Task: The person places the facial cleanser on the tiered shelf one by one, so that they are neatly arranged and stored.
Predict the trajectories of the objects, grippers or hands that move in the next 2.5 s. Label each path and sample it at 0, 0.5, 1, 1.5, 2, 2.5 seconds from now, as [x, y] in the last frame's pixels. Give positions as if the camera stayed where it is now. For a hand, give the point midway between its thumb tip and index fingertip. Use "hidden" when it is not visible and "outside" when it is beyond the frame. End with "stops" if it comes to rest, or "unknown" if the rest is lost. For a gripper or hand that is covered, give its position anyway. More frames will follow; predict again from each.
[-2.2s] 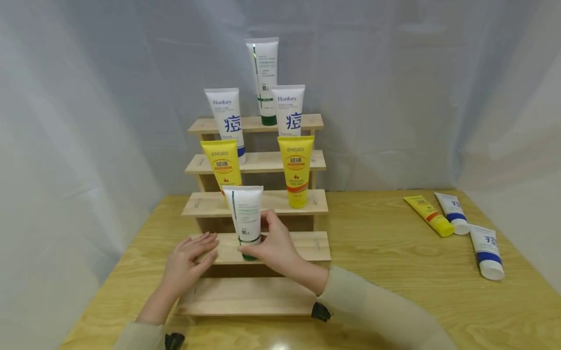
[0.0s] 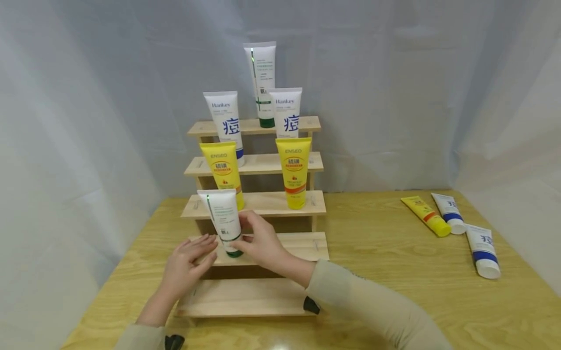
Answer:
right hand: [227, 229] [228, 227] [267, 226] [334, 221] [397, 215] [445, 214]

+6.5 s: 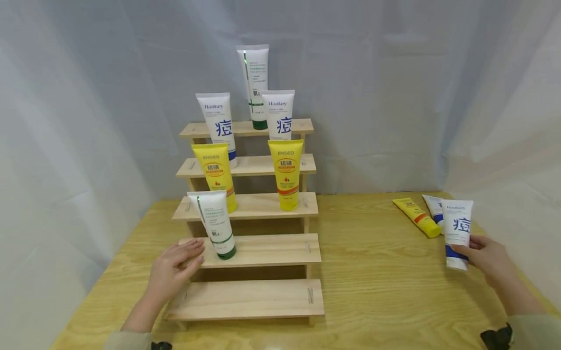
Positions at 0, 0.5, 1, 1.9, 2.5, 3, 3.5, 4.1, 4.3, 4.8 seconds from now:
white and blue cleanser tube: [457, 234] [437, 231] [417, 232] [381, 235] [357, 231] [338, 225] [312, 222] [290, 224] stops
right hand: [445, 238] [425, 236] [406, 238] [372, 239] [348, 236] [330, 231] [305, 229] [284, 229] stops

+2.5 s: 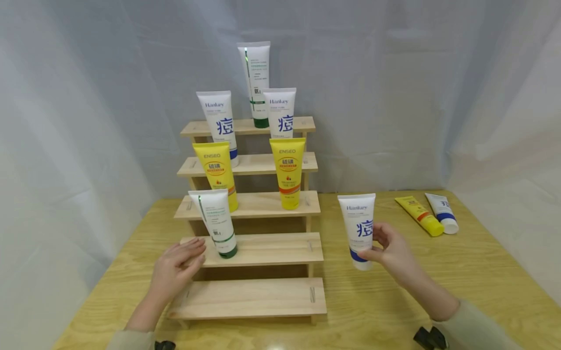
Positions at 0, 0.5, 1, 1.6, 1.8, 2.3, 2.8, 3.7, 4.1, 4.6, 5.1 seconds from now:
white and blue cleanser tube: [359, 230] [340, 224] [314, 221] [291, 223] stops
right hand: [350, 236] [332, 231] [307, 228] [286, 229] [284, 229] [285, 229] [300, 231] [353, 225] [372, 223] [392, 212] [411, 207]

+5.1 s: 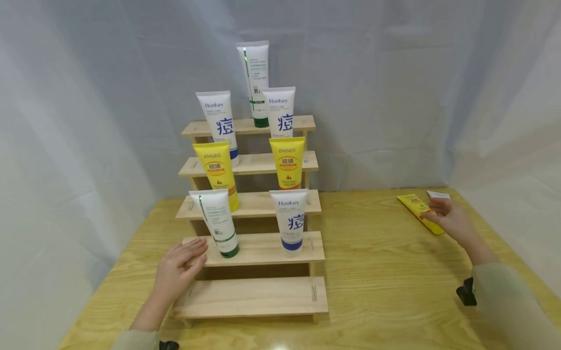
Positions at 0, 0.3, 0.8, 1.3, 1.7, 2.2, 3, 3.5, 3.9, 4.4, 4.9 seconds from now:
yellow cleanser tube: [421, 213] [421, 213] [421, 213] [418, 210] [419, 210] [416, 209] [411, 204] [396, 208] [384, 215] [368, 224] [351, 237]
right hand: [413, 205] [414, 205] [415, 212] [415, 214] [415, 212] [409, 217] [407, 210] [393, 214] [376, 222] [357, 231] [338, 243]

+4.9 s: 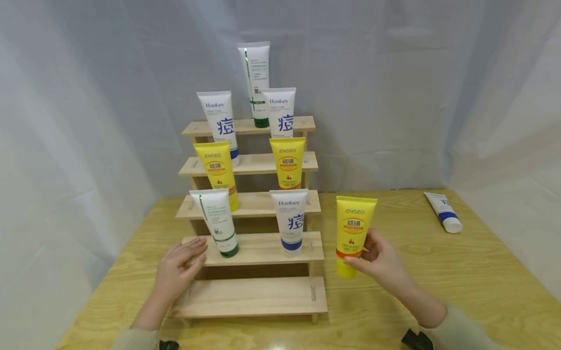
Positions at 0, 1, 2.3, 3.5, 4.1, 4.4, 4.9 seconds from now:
yellow cleanser tube: [352, 235] [266, 261] [214, 276] stops
right hand: [338, 243] [259, 266] [213, 279] [214, 278] [236, 272] [252, 268] [281, 261]

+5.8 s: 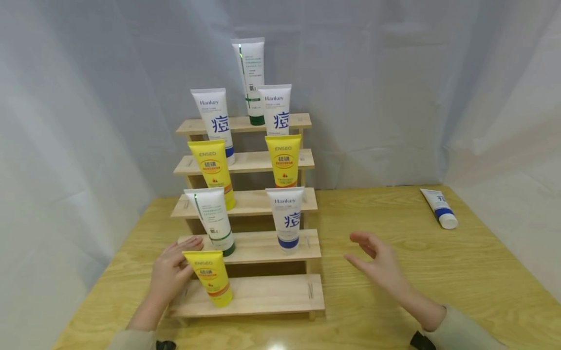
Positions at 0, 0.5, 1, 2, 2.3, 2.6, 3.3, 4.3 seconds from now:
right hand: [338, 243] [370, 227] [395, 213] [438, 206] [441, 203] [439, 209] [433, 213] [430, 219]

